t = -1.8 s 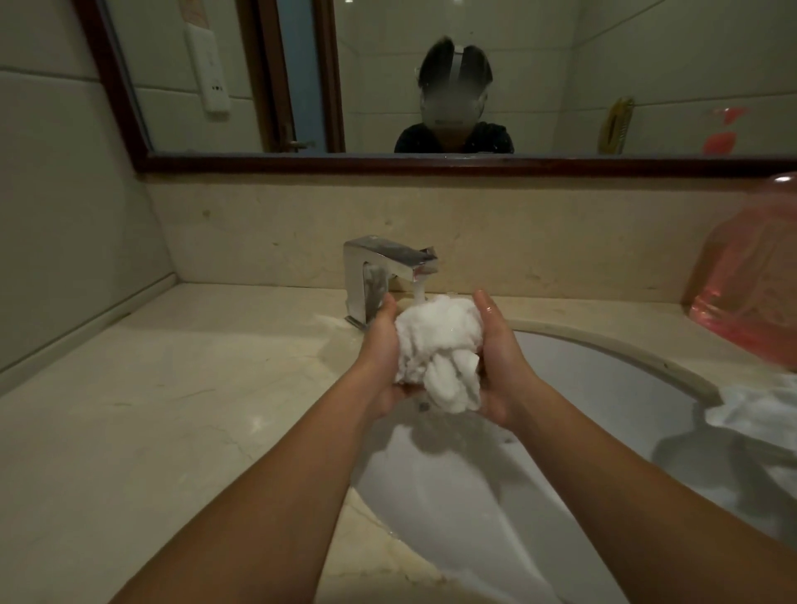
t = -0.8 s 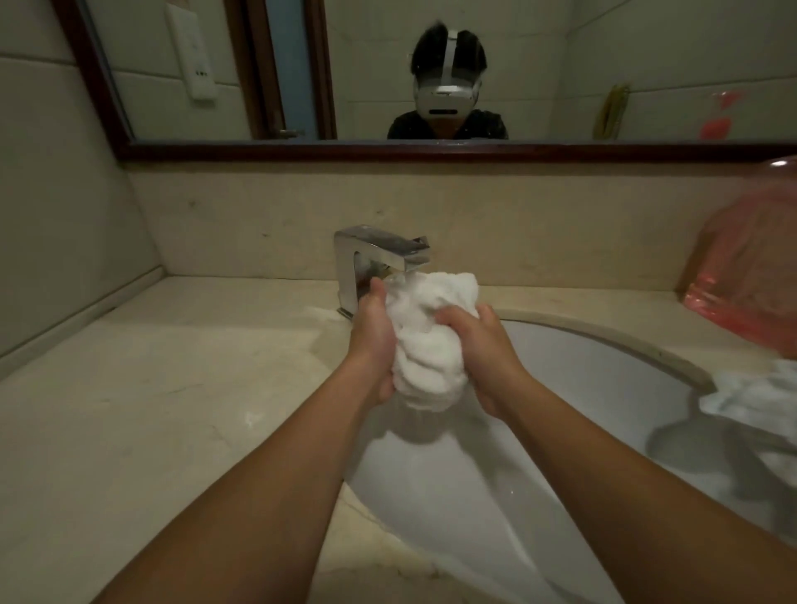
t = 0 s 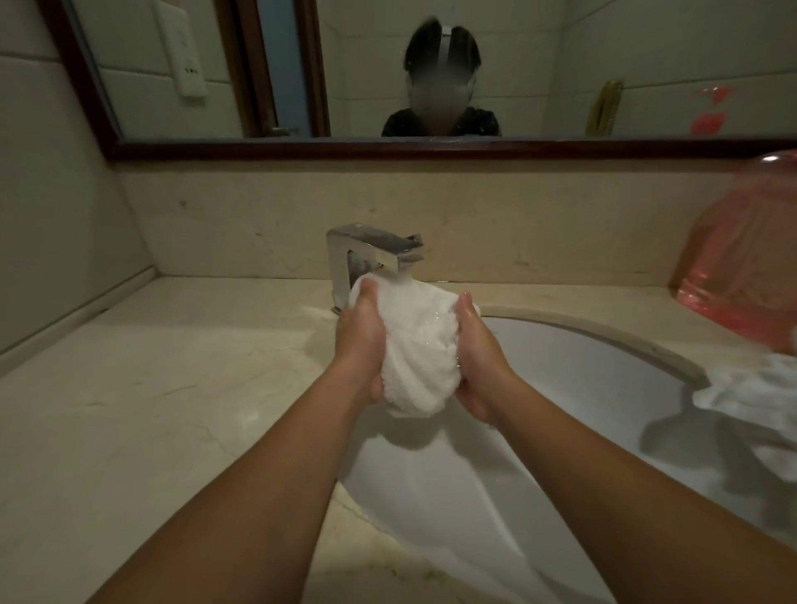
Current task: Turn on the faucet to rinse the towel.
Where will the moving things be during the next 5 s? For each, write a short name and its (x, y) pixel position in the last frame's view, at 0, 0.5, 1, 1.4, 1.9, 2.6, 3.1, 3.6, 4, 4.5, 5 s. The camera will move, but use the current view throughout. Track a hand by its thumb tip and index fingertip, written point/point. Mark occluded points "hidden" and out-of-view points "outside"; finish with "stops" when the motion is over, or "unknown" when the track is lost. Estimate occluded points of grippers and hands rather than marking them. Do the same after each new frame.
wet white towel: (418, 344) (427, 342) (437, 346) (435, 348) (425, 337) (421, 342) (427, 333) (420, 346) (413, 345) (439, 339) (416, 354)
left hand: (378, 274)/(398, 298) (405, 273)/(414, 288) (409, 275)/(407, 286) (392, 266)/(392, 301) (384, 264)/(401, 286) (371, 263)/(391, 297) (368, 257)/(417, 300) (363, 268)/(396, 292) (394, 262)/(409, 294) (381, 295)/(403, 298) (366, 267)/(387, 289)
right hand: (465, 293)/(430, 311) (452, 281)/(429, 300) (454, 282)/(443, 312) (475, 283)/(459, 296) (456, 280)/(423, 306) (453, 288)/(453, 300) (468, 278)/(448, 279) (430, 295)/(424, 294) (428, 279)/(420, 282) (505, 270)/(486, 276) (453, 292)/(429, 303)

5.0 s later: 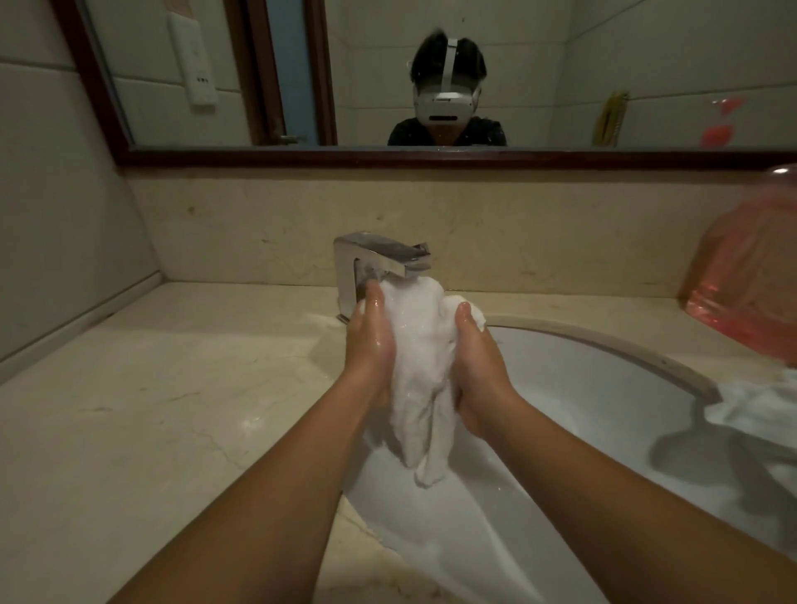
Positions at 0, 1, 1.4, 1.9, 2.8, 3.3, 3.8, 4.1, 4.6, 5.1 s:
wet white towel: (422, 364) (444, 359) (438, 363) (434, 357) (434, 374) (432, 385) (472, 314) (453, 335) (438, 344) (445, 341)
left hand: (373, 275)/(393, 297) (387, 281)/(445, 330) (387, 289)/(442, 332) (398, 287)/(402, 312) (413, 303)/(434, 322) (409, 288)/(432, 307) (403, 300)/(464, 364) (380, 288)/(454, 315) (389, 268)/(408, 311) (371, 273)/(392, 310)
right hand: (460, 301)/(435, 312) (485, 300)/(455, 298) (469, 329)/(451, 315) (456, 329)/(448, 310) (443, 285)/(432, 303) (416, 303)/(416, 323) (510, 263)/(473, 266) (489, 284)/(472, 298) (458, 289)/(454, 309) (483, 293)/(488, 313)

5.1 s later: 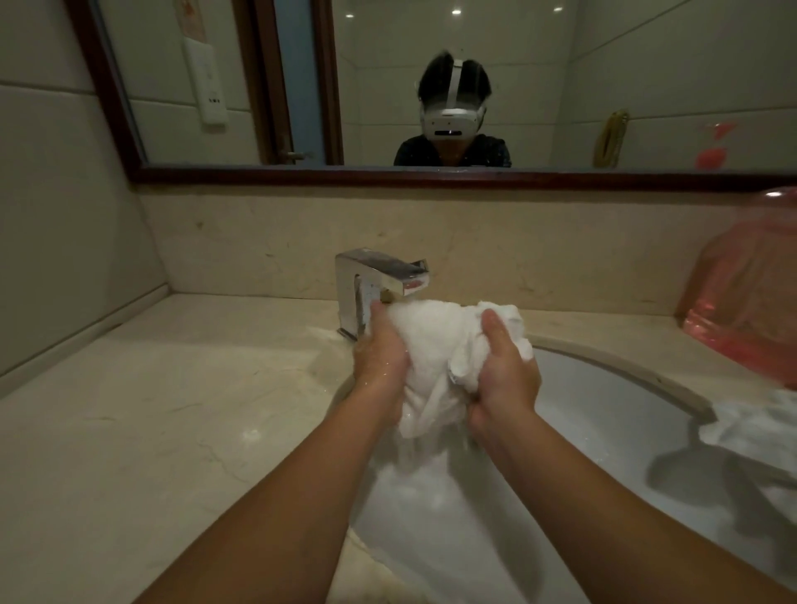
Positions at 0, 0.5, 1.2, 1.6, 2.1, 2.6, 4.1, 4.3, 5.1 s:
wet white towel: (442, 356) (430, 354) (433, 357) (425, 360) (444, 350) (444, 345) (438, 369) (437, 362) (441, 353)
left hand: (371, 289)/(391, 325) (378, 282)/(410, 317) (402, 295)/(410, 318) (381, 286)/(401, 304) (414, 316)/(428, 315) (400, 331)/(428, 337) (399, 302)/(420, 321) (385, 307)/(413, 316) (388, 303)/(444, 336)
right hand: (480, 310)/(486, 329) (468, 309)/(466, 312) (452, 304)/(467, 314) (455, 306)/(481, 321) (463, 309)/(446, 322) (480, 303)/(448, 310) (464, 307)/(454, 324) (471, 296)/(480, 327) (467, 301)/(484, 320)

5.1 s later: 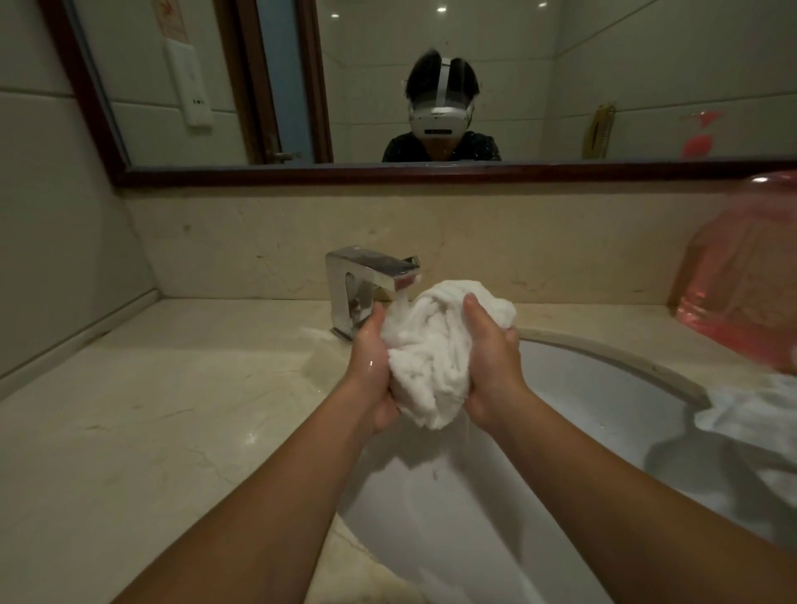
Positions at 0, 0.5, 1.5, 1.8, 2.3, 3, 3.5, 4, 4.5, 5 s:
wet white towel: (436, 349) (416, 336) (421, 350) (414, 328) (432, 341) (434, 354) (423, 358) (424, 365) (432, 377) (421, 359)
left hand: (381, 300)/(438, 332) (354, 309)/(407, 317) (385, 295)/(406, 310) (354, 293)/(388, 316) (393, 286)/(404, 298) (401, 286)/(422, 316) (389, 284)/(418, 320) (389, 300)/(407, 321) (396, 307)/(413, 324) (366, 301)/(419, 316)
right hand: (460, 295)/(478, 315) (461, 289)/(473, 297) (430, 303)/(453, 307) (387, 314)/(441, 307) (445, 302)/(463, 318) (441, 300)/(443, 329) (445, 297)/(429, 317) (436, 306)/(432, 302) (449, 307)/(440, 328) (439, 296)/(457, 341)

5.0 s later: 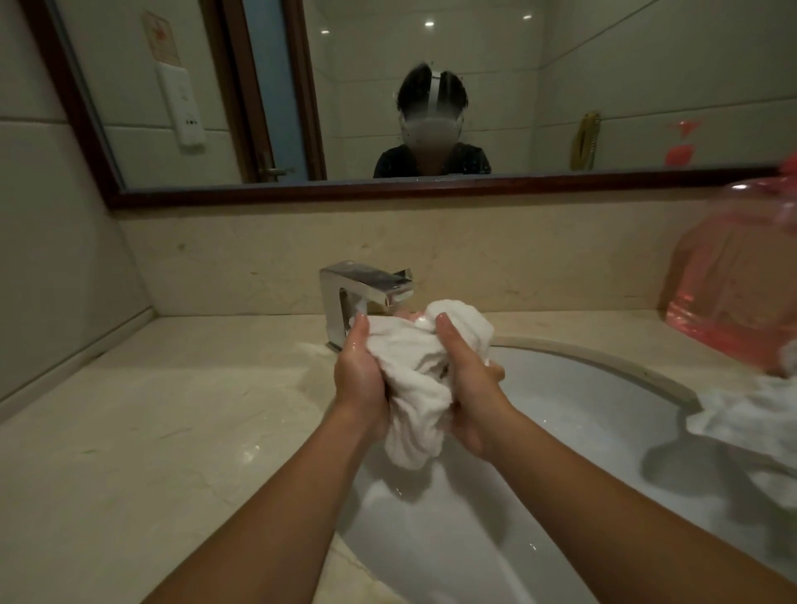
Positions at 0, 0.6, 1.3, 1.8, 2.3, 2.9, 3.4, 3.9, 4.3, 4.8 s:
wet white towel: (416, 371) (436, 391) (414, 362) (427, 361) (405, 368) (402, 364) (416, 371) (417, 373) (419, 370) (418, 388)
left hand: (360, 316)/(413, 329) (406, 311)/(455, 347) (352, 317)/(412, 335) (381, 312)/(389, 339) (348, 312)/(397, 337) (332, 308)/(385, 324) (346, 312)/(351, 319) (339, 305)/(342, 310) (365, 299)/(396, 322) (374, 308)/(396, 324)
right hand: (431, 310)/(452, 352) (440, 317)/(463, 324) (436, 317)/(449, 316) (460, 307)/(481, 305) (441, 314)/(450, 311) (413, 335)/(438, 320) (472, 330)/(439, 323) (483, 305)/(439, 321) (454, 303)/(430, 316) (428, 328)/(418, 319)

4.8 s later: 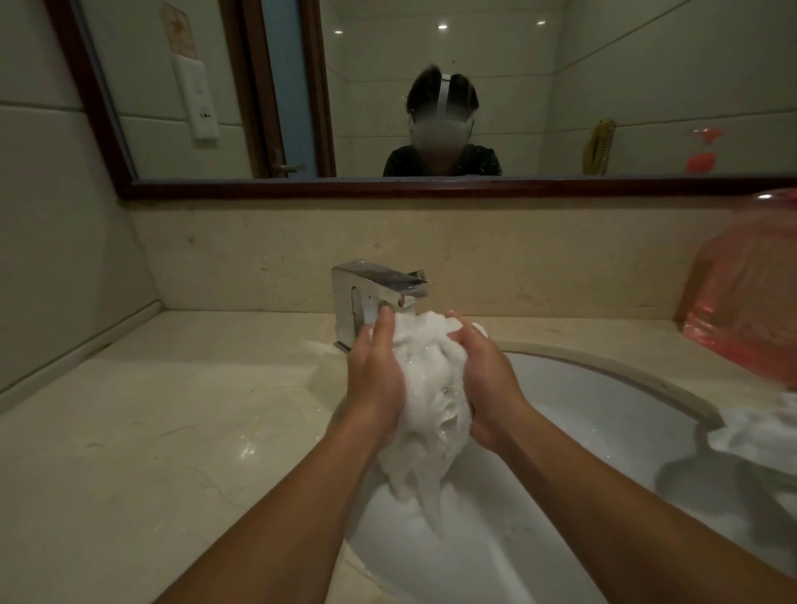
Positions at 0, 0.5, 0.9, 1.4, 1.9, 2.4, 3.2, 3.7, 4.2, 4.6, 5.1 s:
wet white towel: (428, 392) (430, 400) (434, 399) (457, 360) (439, 352) (431, 347) (428, 373) (440, 371) (438, 370) (454, 343) (438, 347)
left hand: (386, 308)/(407, 326) (401, 304)/(426, 333) (383, 298)/(402, 324) (379, 318)/(455, 363) (364, 313)/(438, 335) (355, 307)/(420, 317) (406, 310)/(424, 329) (415, 319)/(427, 338) (431, 335)/(424, 333) (413, 307)/(405, 317) (371, 317)/(422, 333)
right hand: (441, 330)/(431, 322) (427, 326)/(431, 349) (429, 331)/(431, 345) (488, 303)/(476, 322) (485, 311)/(467, 325) (494, 311)/(453, 319) (437, 311)/(434, 332) (454, 326)/(451, 341) (478, 309)/(407, 364) (471, 331)/(448, 326) (462, 326)/(451, 320)

